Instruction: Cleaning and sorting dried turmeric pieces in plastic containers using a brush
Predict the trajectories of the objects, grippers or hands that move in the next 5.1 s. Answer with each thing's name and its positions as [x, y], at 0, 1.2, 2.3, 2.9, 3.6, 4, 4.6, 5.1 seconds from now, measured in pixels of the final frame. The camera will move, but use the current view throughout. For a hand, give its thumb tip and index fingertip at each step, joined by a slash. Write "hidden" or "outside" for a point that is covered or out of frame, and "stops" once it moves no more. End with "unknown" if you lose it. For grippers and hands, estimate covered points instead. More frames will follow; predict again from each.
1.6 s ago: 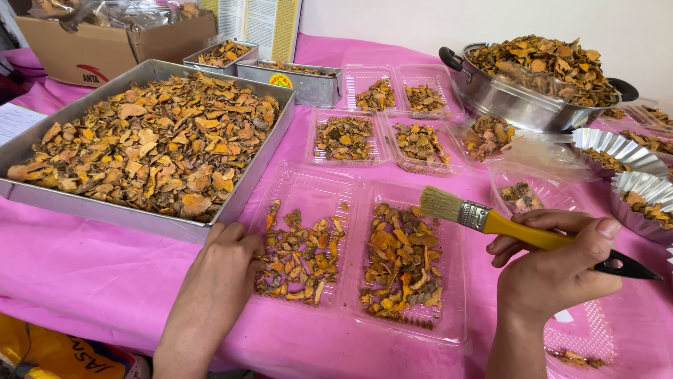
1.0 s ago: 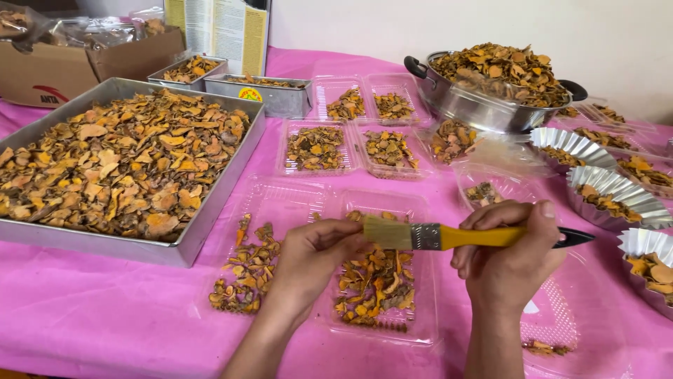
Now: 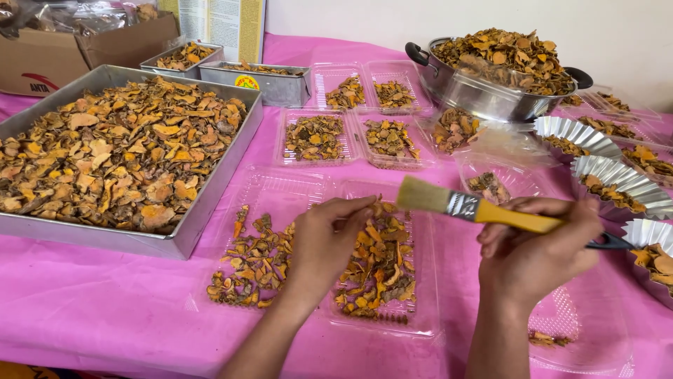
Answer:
yellow-handled paintbrush: [507, 217] [478, 224] [473, 224] [476, 226] [476, 226] [447, 246] [459, 236] [458, 231]
dried turmeric piece: hidden hidden hidden hidden [251, 250] [341, 242] [346, 230] [343, 218]
left hand: [370, 214]/[376, 196] [276, 236]/[283, 229] [248, 288]/[249, 249] [253, 268]/[253, 254] [248, 257]/[252, 247] [337, 247]/[335, 234] [343, 241]/[343, 223] [339, 230]/[336, 215]
right hand: [588, 204]/[521, 219] [544, 193]/[484, 218] [538, 194]/[480, 220] [541, 193]/[483, 221] [543, 194]/[482, 222] [495, 201]/[448, 235] [520, 200]/[464, 227] [522, 203]/[463, 221]

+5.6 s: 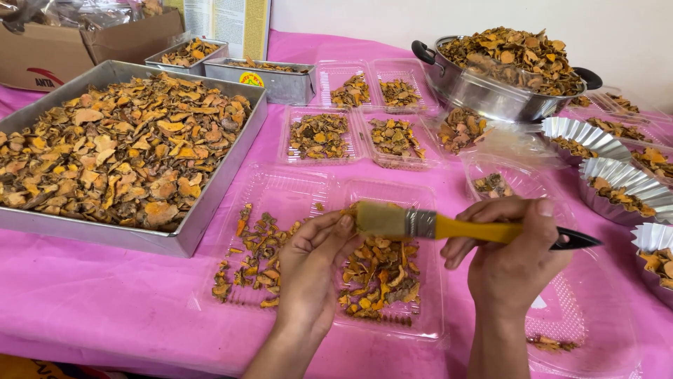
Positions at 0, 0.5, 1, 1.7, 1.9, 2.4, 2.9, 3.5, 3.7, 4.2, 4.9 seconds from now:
yellow-handled paintbrush: [471, 231] [504, 219] [490, 223] [509, 225] [510, 226] [496, 227] [493, 228] [448, 238] [449, 241] [444, 249] [445, 250]
dried turmeric piece: [353, 212] [357, 212] [372, 244] [388, 220] hidden hidden hidden hidden hidden hidden hidden
dried turmeric piece: hidden hidden hidden hidden hidden hidden hidden [329, 253] [332, 259] [331, 269] [328, 272]
left hand: [346, 225]/[345, 214] [350, 224]/[351, 210] [363, 254]/[368, 240] [378, 227]/[392, 214] [348, 228]/[356, 214] [207, 246]/[196, 236] [270, 286]/[265, 280] [327, 267]/[324, 257] [330, 271]/[328, 262] [328, 280]/[327, 274] [324, 280]/[324, 272]
right hand: [537, 202]/[474, 221] [593, 207]/[520, 216] [555, 191]/[504, 218] [584, 203]/[530, 222] [585, 203]/[528, 223] [567, 200]/[505, 223] [562, 199]/[501, 222] [500, 197]/[448, 228] [503, 195]/[451, 228] [497, 197]/[450, 234] [496, 198]/[448, 234]

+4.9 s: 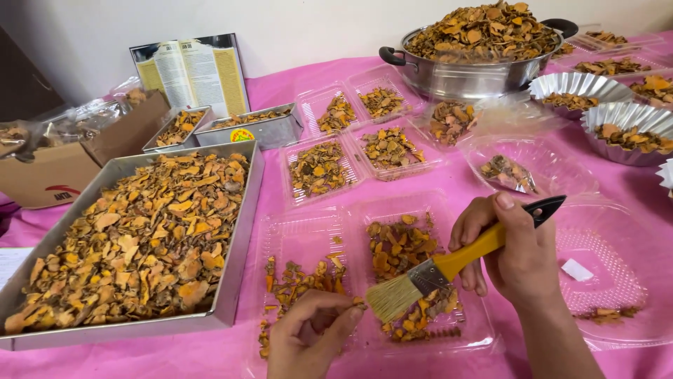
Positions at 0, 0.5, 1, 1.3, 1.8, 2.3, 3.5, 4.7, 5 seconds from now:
yellow-handled paintbrush: [464, 257] [465, 257] [466, 256] [464, 257] [466, 257] [466, 255] [487, 227] [486, 259] [509, 242]
dried turmeric piece: [360, 303] [357, 301] [358, 302] [358, 306] [356, 311] [356, 311] [381, 271] [373, 250] [386, 242]
left hand: [358, 312]/[356, 304] [357, 312]/[355, 304] [357, 314]/[354, 306] [356, 318]/[353, 307] [354, 321]/[352, 315] [353, 322]/[350, 313] [381, 287]/[377, 272] [371, 253]/[373, 245] [384, 250]/[384, 240]
right hand: [497, 194]/[462, 240] [500, 195]/[465, 241] [499, 193]/[464, 239] [497, 197]/[464, 241] [501, 193]/[465, 239] [501, 193]/[467, 240] [541, 175]/[500, 215] [548, 208]/[489, 248] [593, 206]/[506, 235]

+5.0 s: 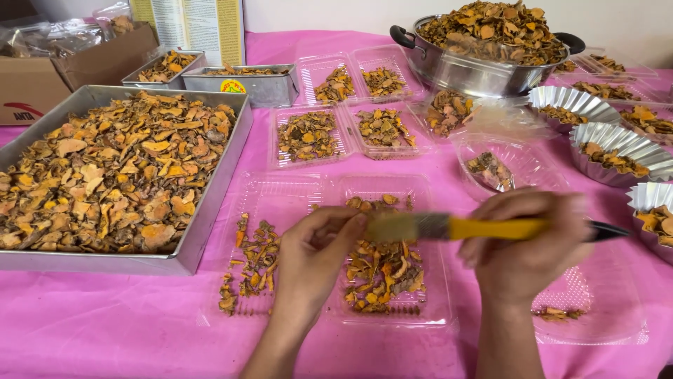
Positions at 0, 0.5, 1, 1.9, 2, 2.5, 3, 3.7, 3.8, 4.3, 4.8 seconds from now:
yellow-handled paintbrush: [489, 228] [519, 210] [509, 213] [461, 225] [475, 214] [480, 226] [456, 235] [471, 232] [519, 216] [512, 217] [501, 221]
dried turmeric piece: hidden hidden hidden [349, 224] [354, 224] [352, 205] [354, 205] [373, 207] [372, 193] hidden hidden
left hand: [363, 223]/[365, 213] [260, 260]/[260, 252] [302, 255]/[301, 248] [346, 231]/[347, 216] [349, 236]/[351, 217] [344, 218]/[341, 207] [349, 217]/[349, 208] [369, 212]/[368, 201] [367, 201]/[371, 189] [272, 272]/[275, 256] [312, 261]/[311, 253]
right hand: [577, 202]/[487, 222] [628, 213]/[539, 213] [608, 208]/[518, 212] [519, 175]/[463, 215] [542, 175]/[481, 207] [561, 206]/[484, 219] [499, 210]/[447, 224] [542, 197]/[463, 223] [626, 231]/[525, 216] [614, 228]/[527, 217] [580, 216]/[508, 219]

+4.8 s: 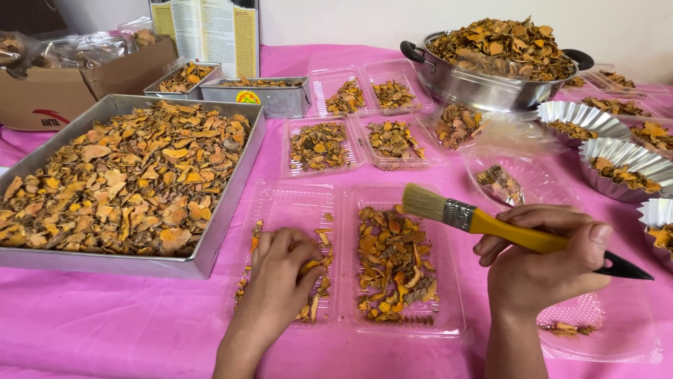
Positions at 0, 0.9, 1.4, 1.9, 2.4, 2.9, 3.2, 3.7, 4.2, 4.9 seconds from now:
yellow-handled paintbrush: [511, 233] [451, 239] [458, 240] [476, 239] [485, 231] [476, 239] [493, 244] [506, 227] [472, 219] [472, 234]
dried turmeric piece: hidden [307, 243] [347, 240] [364, 229] [367, 228] [363, 227] [372, 217] hidden hidden hidden
dried turmeric piece: hidden hidden hidden hidden hidden hidden hidden hidden [317, 231] [361, 235]
left hand: [323, 268]/[322, 260] [302, 252]/[306, 247] [349, 256]/[350, 245] [369, 243]/[376, 232] [368, 242]/[375, 236] [363, 235]/[374, 230] [371, 228]/[378, 227] [296, 260]/[301, 243] [314, 241]/[308, 234] [357, 248]/[358, 232]
right hand: [589, 230]/[518, 231] [482, 199]/[442, 232] [501, 197]/[453, 234] [541, 205]/[477, 234] [548, 204]/[484, 226] [528, 204]/[473, 233] [545, 202]/[490, 236] [573, 203]/[515, 224] [525, 194]/[472, 212] [522, 195]/[468, 227]

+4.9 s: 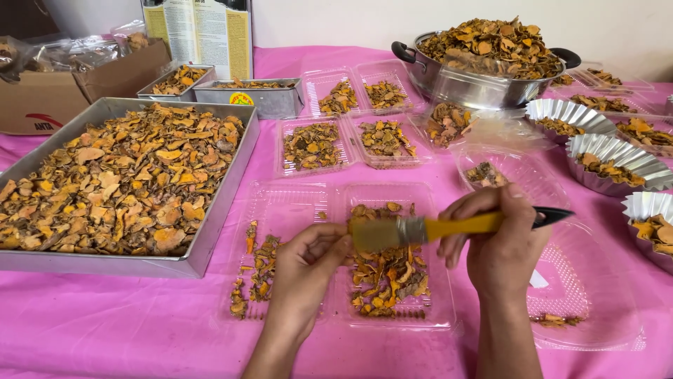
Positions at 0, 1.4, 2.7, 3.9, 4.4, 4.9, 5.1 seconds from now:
yellow-handled paintbrush: [459, 227] [504, 214] [489, 222] [477, 227] [526, 222] [502, 223] [501, 223]
dried turmeric piece: [352, 232] [379, 217] hidden hidden hidden hidden hidden
dried turmeric piece: hidden hidden [273, 238] [368, 216] hidden hidden hidden
left hand: [349, 245]/[350, 229] [368, 230]/[376, 216] [265, 250]/[275, 233] [367, 226]/[377, 216] [310, 244]/[324, 224] [262, 285]/[274, 276] [266, 274]/[270, 268]
right hand: [505, 189]/[454, 221] [574, 192]/[511, 209] [562, 196]/[492, 217] [534, 188]/[475, 218] [620, 218]/[536, 223] [583, 203]/[508, 219] [580, 202]/[507, 220]

